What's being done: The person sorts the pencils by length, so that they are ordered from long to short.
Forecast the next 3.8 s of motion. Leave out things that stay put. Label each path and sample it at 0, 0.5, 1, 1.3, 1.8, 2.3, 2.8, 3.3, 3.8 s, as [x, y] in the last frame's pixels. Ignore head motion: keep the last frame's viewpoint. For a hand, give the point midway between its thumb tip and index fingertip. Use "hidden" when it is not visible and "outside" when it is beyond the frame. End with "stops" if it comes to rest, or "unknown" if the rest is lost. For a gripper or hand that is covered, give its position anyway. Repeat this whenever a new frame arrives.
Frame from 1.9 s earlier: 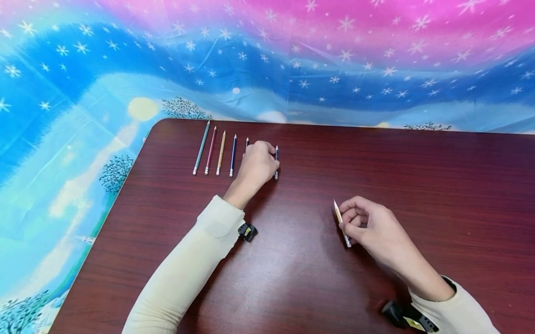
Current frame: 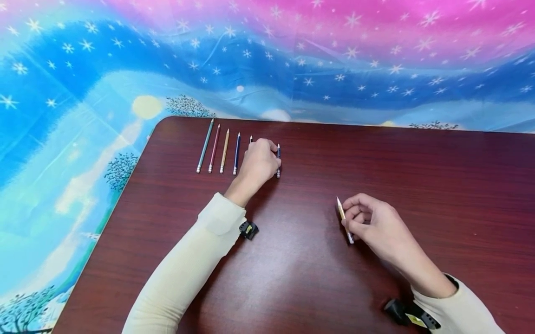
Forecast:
short yellow pencil: [344, 220] [324, 195] [302, 171] [294, 166] [291, 161] stops
right hand: [347, 217] [326, 192] [304, 170] [298, 165] [295, 156] stops

